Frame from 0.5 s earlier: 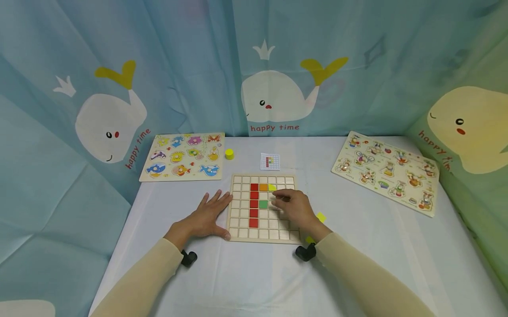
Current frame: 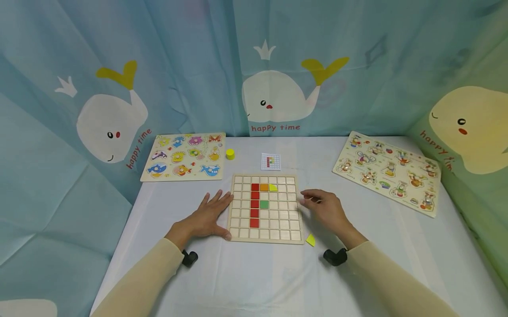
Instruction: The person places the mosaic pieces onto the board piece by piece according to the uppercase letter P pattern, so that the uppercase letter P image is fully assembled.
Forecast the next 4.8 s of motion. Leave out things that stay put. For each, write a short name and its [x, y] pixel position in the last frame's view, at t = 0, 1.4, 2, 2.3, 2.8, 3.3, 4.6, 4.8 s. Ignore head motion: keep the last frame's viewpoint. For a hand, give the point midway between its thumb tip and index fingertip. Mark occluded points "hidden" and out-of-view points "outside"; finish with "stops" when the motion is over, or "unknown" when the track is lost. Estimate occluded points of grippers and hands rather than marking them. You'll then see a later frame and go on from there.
yellow mosaic tile with cut corner: [311, 240] [317, 226] [320, 220] [319, 221] [318, 221] [318, 215] [276, 200] [275, 201]
right hand: [311, 198] [322, 229] [328, 221] [328, 222] [328, 222] [329, 218] [287, 202] [285, 204]

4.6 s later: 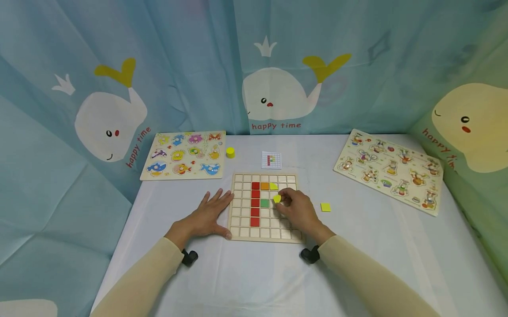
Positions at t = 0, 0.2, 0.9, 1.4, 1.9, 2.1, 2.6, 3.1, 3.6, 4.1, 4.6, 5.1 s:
yellow square mosaic tile: [325, 207] [325, 207] [325, 207] [325, 207] [325, 207] [325, 207] [325, 207] [327, 207] [327, 208] [330, 200] [305, 189] [284, 188]
right hand: [288, 201] [286, 203] [284, 205] [284, 205] [288, 201] [296, 197] [334, 198] [337, 208] [338, 208] [341, 200] [317, 191] [296, 191]

